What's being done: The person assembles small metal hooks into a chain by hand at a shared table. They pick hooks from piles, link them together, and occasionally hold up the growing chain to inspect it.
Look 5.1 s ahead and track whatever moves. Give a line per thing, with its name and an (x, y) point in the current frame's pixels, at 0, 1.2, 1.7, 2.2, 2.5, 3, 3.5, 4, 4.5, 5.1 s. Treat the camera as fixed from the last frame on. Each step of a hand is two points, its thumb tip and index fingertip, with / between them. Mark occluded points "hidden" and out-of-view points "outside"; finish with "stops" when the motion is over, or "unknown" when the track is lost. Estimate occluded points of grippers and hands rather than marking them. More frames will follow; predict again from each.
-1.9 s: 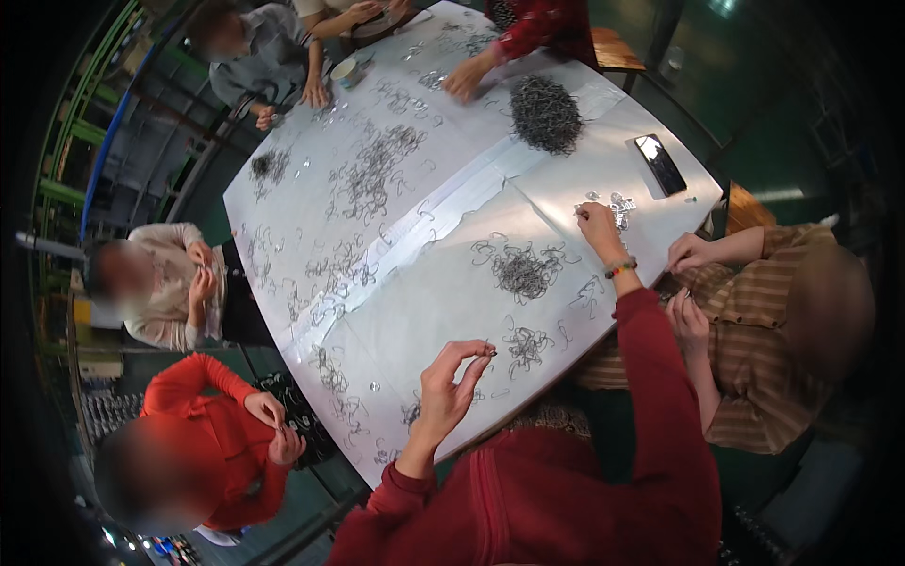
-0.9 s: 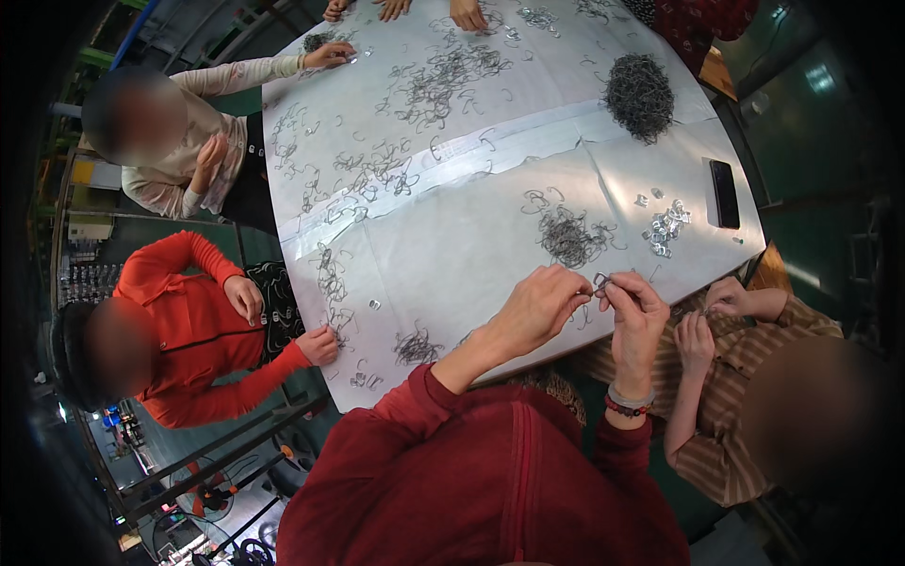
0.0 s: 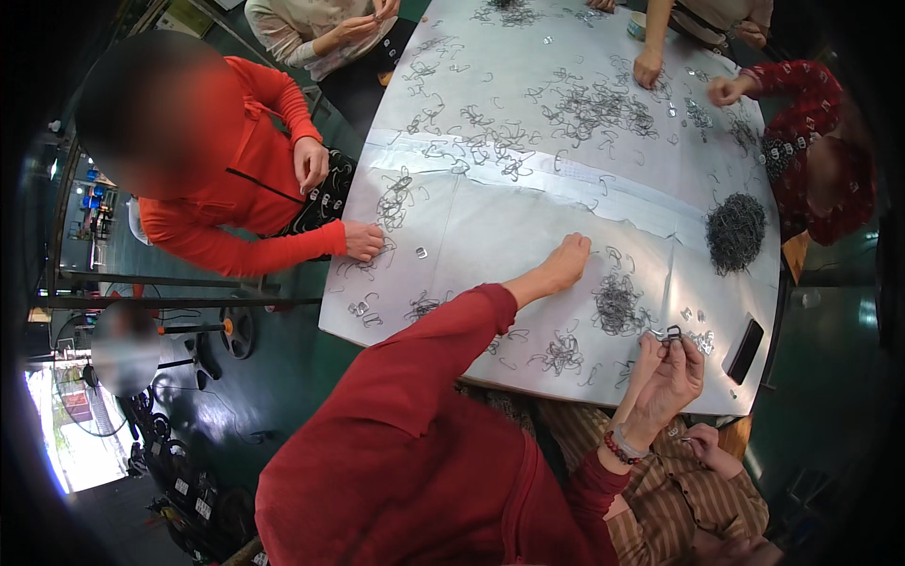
chain of metal hooks and buckles: (659, 337) (536, 317) (587, 315) (633, 311) (627, 340) (613, 387) (642, 385) (659, 397) (657, 392) (585, 382)
small silver buckle: hidden hidden hidden hidden hidden (627, 383) (647, 395) (669, 401) (663, 397) (600, 377)
left hand: (580, 257)/(583, 250) (528, 310)/(531, 307) (563, 340)/(569, 330) (604, 343)/(604, 334) (620, 365)/(624, 358) (597, 388)/(609, 380) (611, 269)/(621, 257) (595, 256)/(597, 252) (577, 274)/(582, 263) (505, 249)/(506, 244)
right hand: (675, 346)/(682, 339) (599, 327)/(604, 313) (694, 314)/(703, 313) (660, 300)/(676, 276) (662, 344)/(664, 324) (622, 394)/(639, 386) (645, 405)/(665, 401) (667, 409)/(683, 408) (663, 409)/(674, 400) (603, 390)/(615, 385)

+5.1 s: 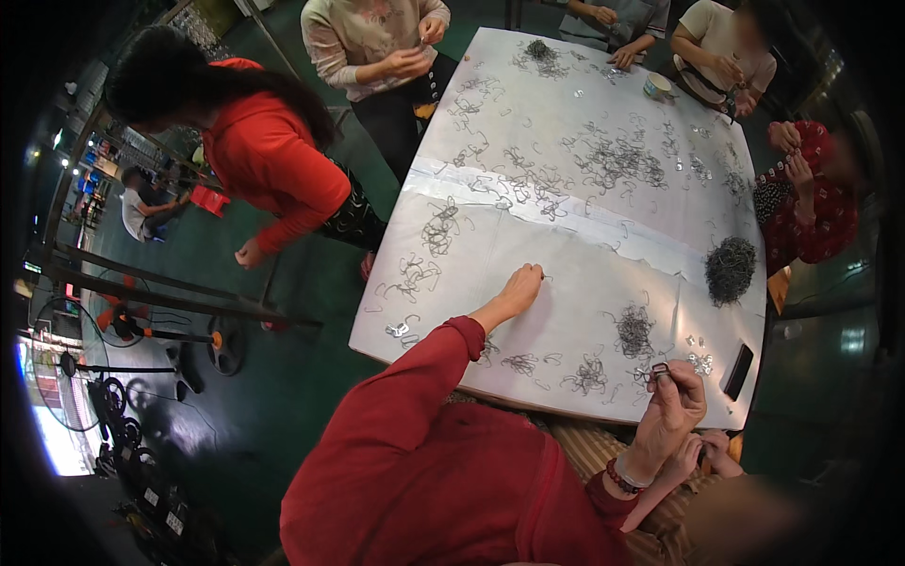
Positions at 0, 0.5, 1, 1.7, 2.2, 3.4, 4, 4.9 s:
chain of metal hooks and buckles: (648, 375) (606, 343) (595, 326) (592, 331) (614, 343) (625, 322) (638, 349) (609, 343)
small silver buckle: (659, 369) (612, 334) hidden hidden hidden hidden hidden hidden
small silver buckle: hidden hidden hidden hidden (686, 337) (646, 315) (639, 347) hidden
thin wire hook: (546, 277) (573, 250) (604, 307) (580, 309) hidden hidden hidden hidden
thin wire hook: hidden hidden hidden hidden hidden (544, 293) (532, 287) (609, 337)
left hand: (536, 281)/(536, 277) (566, 260)/(568, 255) (590, 317)/(597, 305) (576, 319)/(580, 310) (599, 329)/(609, 320) (552, 275)/(563, 261) (526, 287)/(529, 283) (602, 338)/(607, 333)
right hand: (661, 380)/(671, 373) (617, 344)/(624, 336) (601, 323)/(609, 316) (676, 382)/(678, 377) (684, 343)/(687, 335) (651, 327)/(656, 320) (642, 358)/(647, 354) (610, 354)/(619, 343)

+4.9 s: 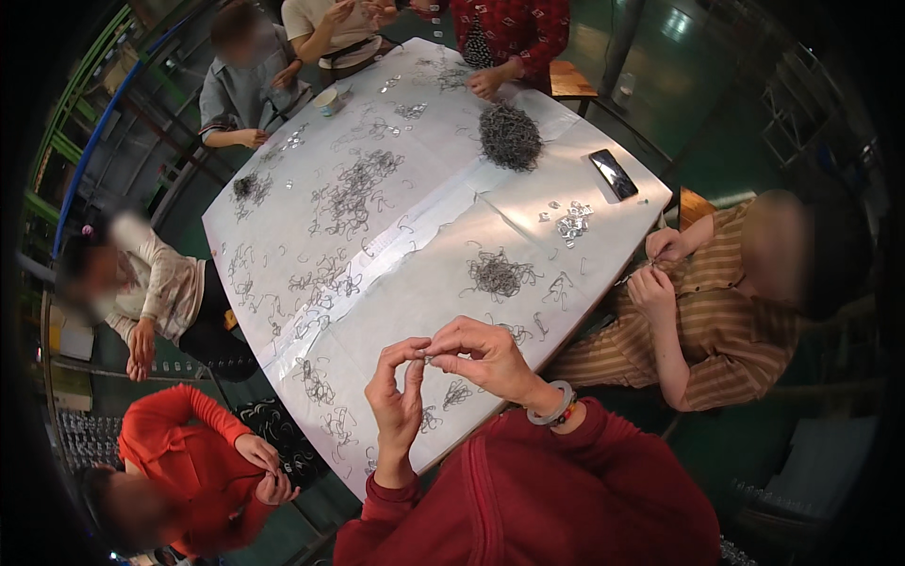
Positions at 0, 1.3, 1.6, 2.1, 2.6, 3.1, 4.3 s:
chain of metal hooks and buckles: (428, 357) (485, 348) (530, 322) (527, 298) (535, 282) (512, 299) (470, 291)
small silver buckle: hidden (531, 268) (537, 296) (551, 286) (553, 273) (515, 289) hidden
left hand: (422, 359)/(417, 353) (463, 353)/(463, 344) (529, 328)/(529, 318) (488, 287)/(486, 275) (462, 298)/(459, 295) (472, 277)/(474, 272) (456, 301)/(450, 295)
right hand: (441, 359)/(432, 349) (541, 264)/(533, 260) (546, 300)/(544, 290) (560, 293)/(562, 281) (561, 279)/(560, 266) (527, 293)/(526, 284) (544, 216)/(537, 214)

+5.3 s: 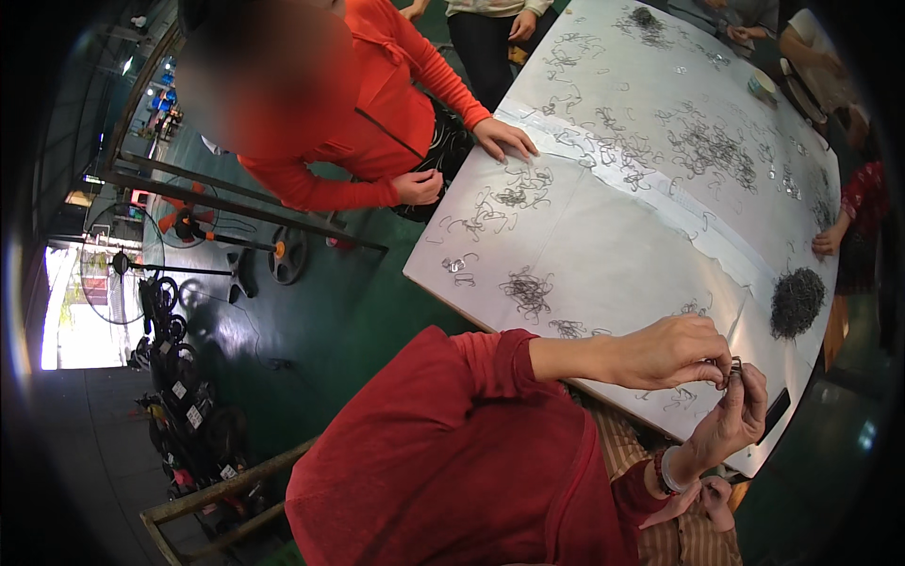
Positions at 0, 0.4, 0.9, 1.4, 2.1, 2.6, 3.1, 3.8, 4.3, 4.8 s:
chain of metal hooks and buckles: (727, 374) (675, 341) (639, 330) (627, 310) (632, 298) (651, 314) (666, 310) (672, 310) (709, 341) (648, 310)
small silver buckle: (735, 364) (699, 332) (712, 335) (679, 327) hidden hidden hidden hidden hidden hidden
thin wire hook: hidden hidden hidden (549, 224) (636, 286) hidden hidden hidden hidden hidden
left hand: (713, 387)/(718, 371) (662, 342)/(669, 317) (523, 230)/(518, 227) (538, 227)/(538, 227) (621, 294)/(630, 286) (642, 307)/(652, 301) (656, 308)/(667, 302) (663, 304)/(670, 293) (668, 311)/(669, 299) (617, 277)/(630, 268)
right hand: (734, 381)/(741, 372) (700, 349)/(709, 338) (707, 354)/(718, 344) (679, 343)/(690, 336) (632, 310)/(641, 304) (656, 317)/(667, 312) (666, 314)/(675, 308) (676, 315)/(686, 308) (735, 348)/(741, 332) (829, 398)/(851, 389)

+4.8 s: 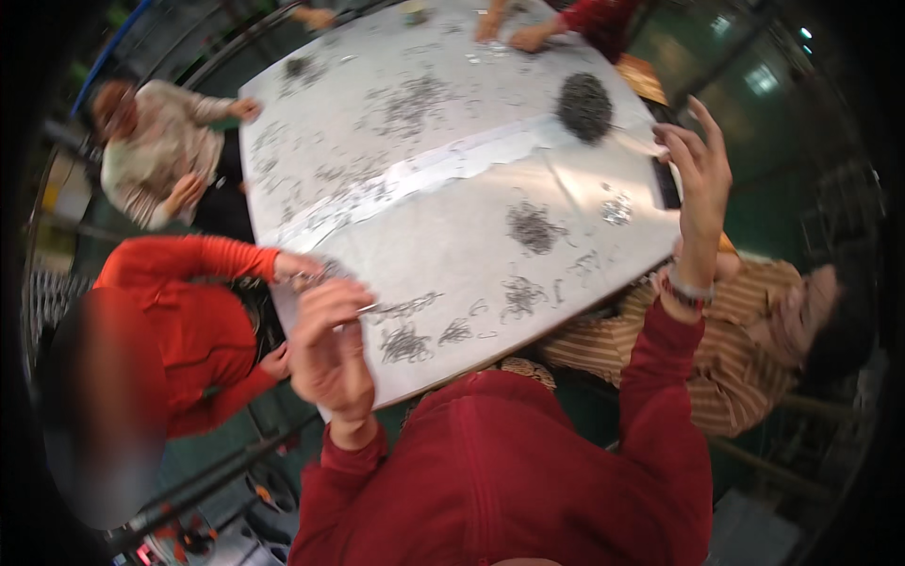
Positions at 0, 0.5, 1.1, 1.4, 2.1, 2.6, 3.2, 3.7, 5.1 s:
chain of metal hooks and buckles: (400, 307) (397, 298) (421, 288) (426, 282) (473, 297) (553, 254) (636, 202) (626, 220) (599, 204)
small silver buckle: hidden hidden hidden (598, 164) (500, 254) (561, 229) (698, 178) (700, 189) hidden
left hand: (359, 314)/(349, 306) (338, 313)/(330, 306) (372, 307)/(359, 301) (412, 286)/(407, 279) (494, 289)/(488, 278) (540, 261)/(539, 244) (520, 244)/(521, 237) (493, 232)/(492, 229) (584, 192)/(581, 174)
right hand: (668, 137)/(682, 105) (610, 211)/(607, 200) (612, 208)/(614, 204) (603, 167)/(599, 156) (521, 262)/(519, 247) (578, 242)/(582, 230) (708, 198)/(712, 174) (710, 207)/(713, 182) (626, 207)/(625, 197)

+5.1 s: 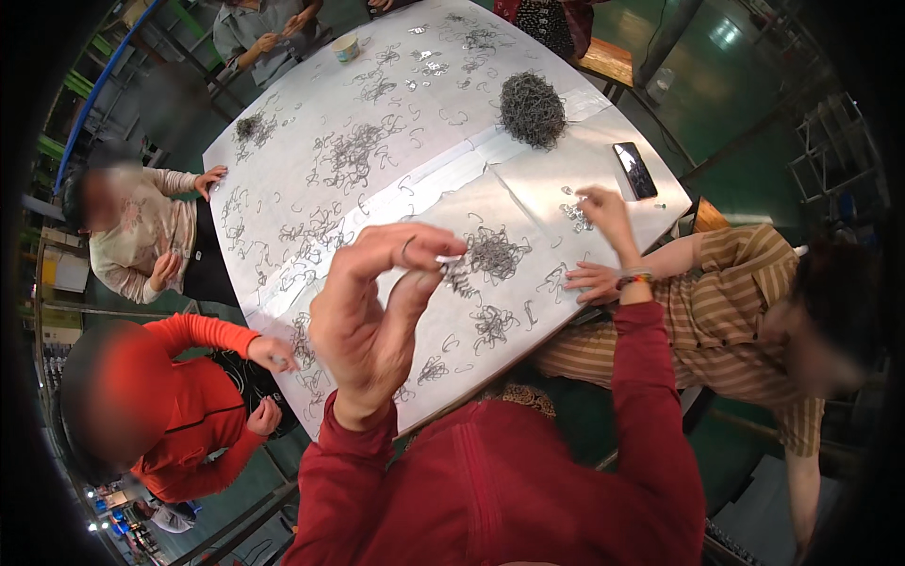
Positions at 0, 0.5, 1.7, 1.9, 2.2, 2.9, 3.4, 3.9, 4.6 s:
chain of metal hooks and buckles: (455, 280) (451, 282) (506, 245) (535, 255) (521, 270) (339, 353) (283, 435) (253, 430) (208, 547)
small silver buckle: hidden hidden (587, 193) (643, 191) (633, 177) (353, 290) hidden hidden hidden
thin wire hook: hidden hidden hidden hidden hidden (374, 307) (267, 411) (241, 419) (207, 564)
left hand: (437, 269)/(420, 254) (455, 300)/(441, 293) (451, 242)/(454, 233) (463, 273)/(467, 264) (462, 278)/(460, 274) (371, 310)/(377, 305) (264, 444)/(248, 437) (248, 445)/(234, 440) outside
right hand: (580, 205)/(579, 194) (575, 235)/(572, 230) (603, 210)/(607, 181) (654, 212)/(649, 187) (651, 199)/(640, 161) (383, 303)/(345, 286) (297, 396)/(282, 392) (276, 414)/(257, 415) (347, 320)/(344, 309)

